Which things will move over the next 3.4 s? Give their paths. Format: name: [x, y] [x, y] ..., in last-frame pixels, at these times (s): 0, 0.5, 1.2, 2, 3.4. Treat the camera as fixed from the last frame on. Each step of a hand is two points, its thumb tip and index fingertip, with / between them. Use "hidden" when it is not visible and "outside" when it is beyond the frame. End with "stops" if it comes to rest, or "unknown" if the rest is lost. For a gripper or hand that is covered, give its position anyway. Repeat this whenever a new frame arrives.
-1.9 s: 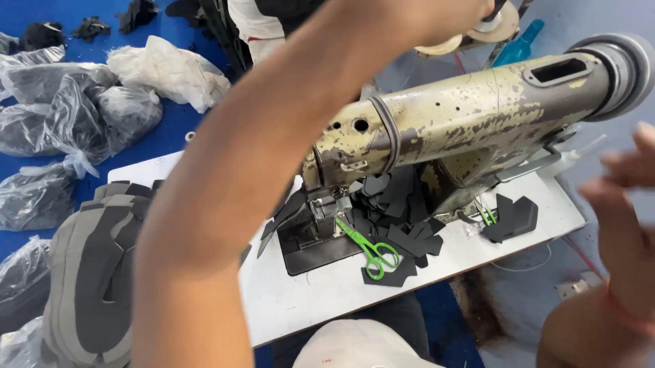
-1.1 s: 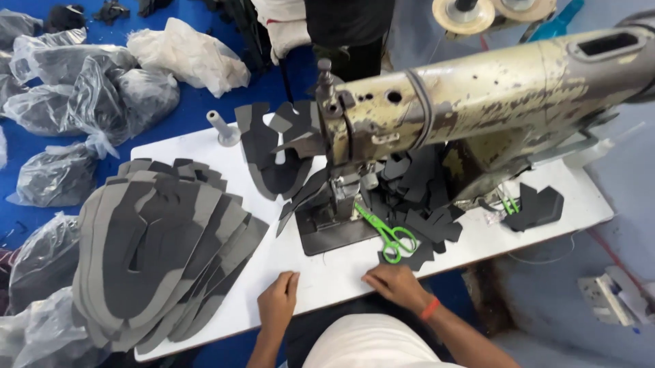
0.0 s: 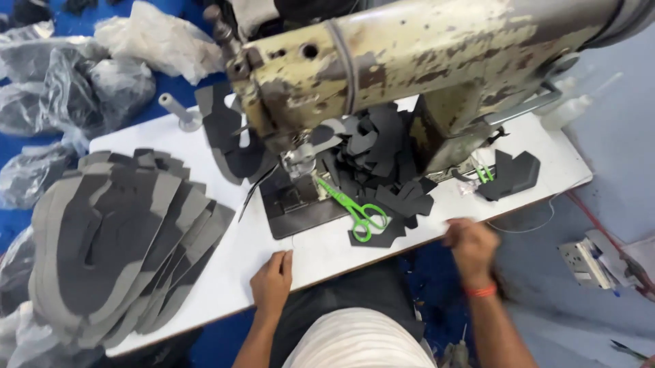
right hand: [458, 222]/[445, 228] [510, 170]/[496, 178] [506, 170]/[494, 177] [503, 169]/[493, 177] [538, 108]/[534, 108]

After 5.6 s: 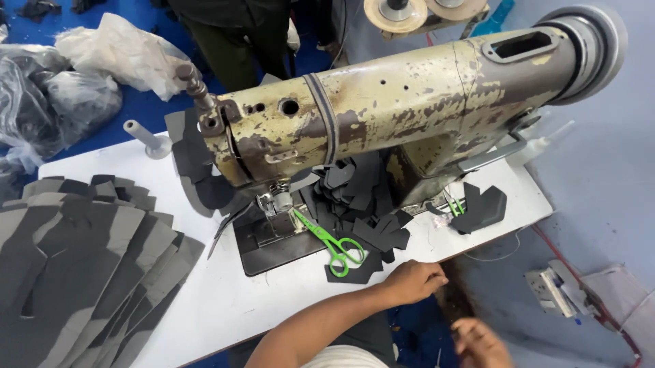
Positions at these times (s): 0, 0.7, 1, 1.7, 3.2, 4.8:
left hand: [443, 281]/[441, 279] [425, 274]/[423, 272] [427, 272]/[424, 271] [452, 266]/[446, 264] [457, 264]/[443, 266] [449, 294]/[466, 301]
right hand: [473, 319]/[466, 318] [482, 200]/[474, 203] [495, 211]/[488, 212] [507, 174]/[498, 175] [458, 76]/[452, 71] unknown

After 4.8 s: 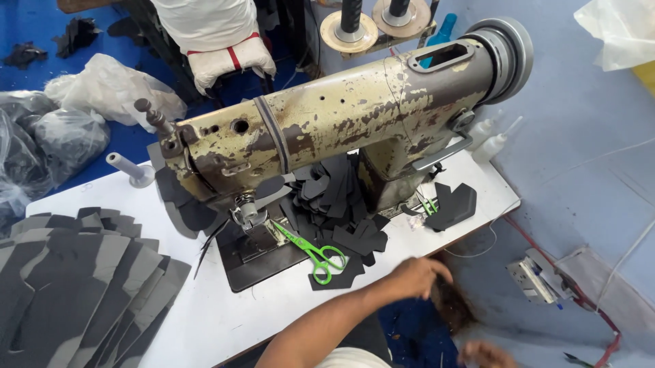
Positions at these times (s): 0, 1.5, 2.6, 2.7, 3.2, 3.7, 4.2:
left hand: [433, 275]/[450, 280] [428, 242]/[434, 239] [411, 276]/[422, 271] [414, 272]/[423, 267] [418, 265]/[421, 265] [418, 264]/[421, 265] [418, 267]/[422, 255]

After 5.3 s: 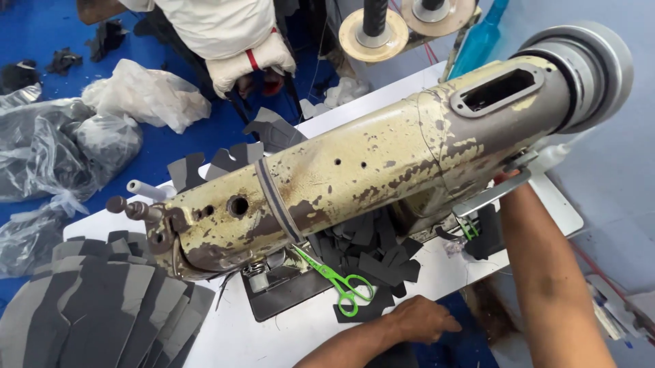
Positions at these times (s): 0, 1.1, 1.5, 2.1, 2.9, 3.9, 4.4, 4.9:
left hand: [440, 329]/[457, 329] [443, 327]/[464, 327] [444, 327]/[462, 323] [446, 321]/[451, 321] [398, 289]/[412, 292] [285, 365]/[284, 350] [261, 339]/[261, 337] [262, 340]/[259, 339]
right hand: [510, 114]/[493, 110] [491, 171]/[489, 162] [463, 100]/[468, 94] [450, 57]/[446, 59] [440, 262]/[437, 249] [534, 340]/[552, 308] [374, 315]/[375, 302] [355, 294]/[358, 288]

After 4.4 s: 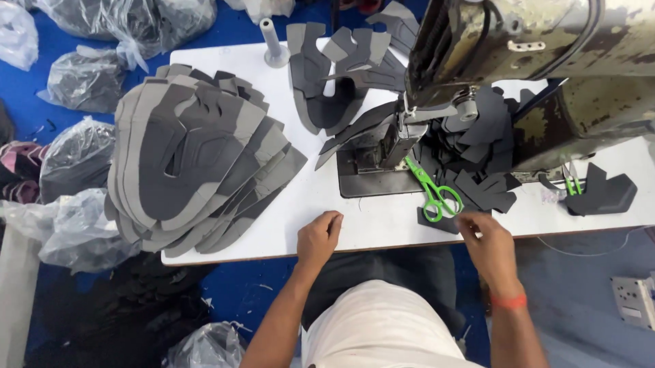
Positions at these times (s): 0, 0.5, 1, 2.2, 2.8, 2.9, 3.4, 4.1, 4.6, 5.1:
white plastic thread cone: [272, 43] [272, 43] [272, 43] [268, 56] [77, 159] [47, 202] [151, 246] [224, 277] stops
left hand: [341, 216]/[338, 215] [340, 217]/[334, 217] [341, 217]/[334, 223] [293, 70]/[285, 60] [96, 158]/[71, 148] [57, 187]/[33, 180] [292, 270]/[284, 275] [351, 221]/[344, 237] [363, 220]/[353, 234] [363, 222]/[351, 233]
right hand: [459, 226]/[462, 216] [441, 206]/[445, 202] [444, 206]/[448, 204] [446, 207]/[450, 202] [448, 204]/[451, 201] [448, 203]/[451, 200] [443, 207]/[447, 202] [525, 188]/[525, 182] [437, 208]/[436, 203] [474, 114]/[479, 109]

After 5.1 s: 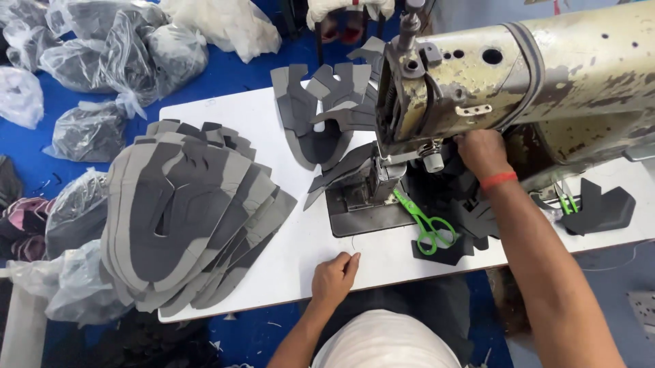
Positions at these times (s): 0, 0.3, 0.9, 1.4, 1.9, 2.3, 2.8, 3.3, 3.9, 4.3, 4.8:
small black angled fabric piece: hidden hidden hidden [395, 265] [367, 273] [358, 280] [352, 303] [400, 271] [477, 219] [374, 248] [367, 243]
grey and black shoe upper: [172, 210] [172, 210] [172, 210] [172, 210] [172, 210] [173, 211] [148, 224] [406, 240] [394, 232] [398, 231] [393, 227]
left hand: [359, 256]/[348, 267] [358, 258]/[349, 269] [358, 254]/[348, 267] [317, 191]/[343, 189] [259, 212]/[260, 207] [158, 220]/[122, 224] [117, 224]/[90, 217] [348, 287]/[342, 260] [357, 244]/[359, 229] [356, 250]/[366, 243] [369, 257]/[365, 238]
right hand: [457, 137]/[461, 132] [458, 139]/[464, 136] [484, 137]/[490, 126] [420, 273]/[410, 258] [394, 284]/[387, 276] [386, 290]/[377, 283] [375, 305]/[366, 301] [428, 281]/[425, 267] [485, 262]/[495, 240] [394, 281]/[390, 259] [384, 282]/[382, 255]

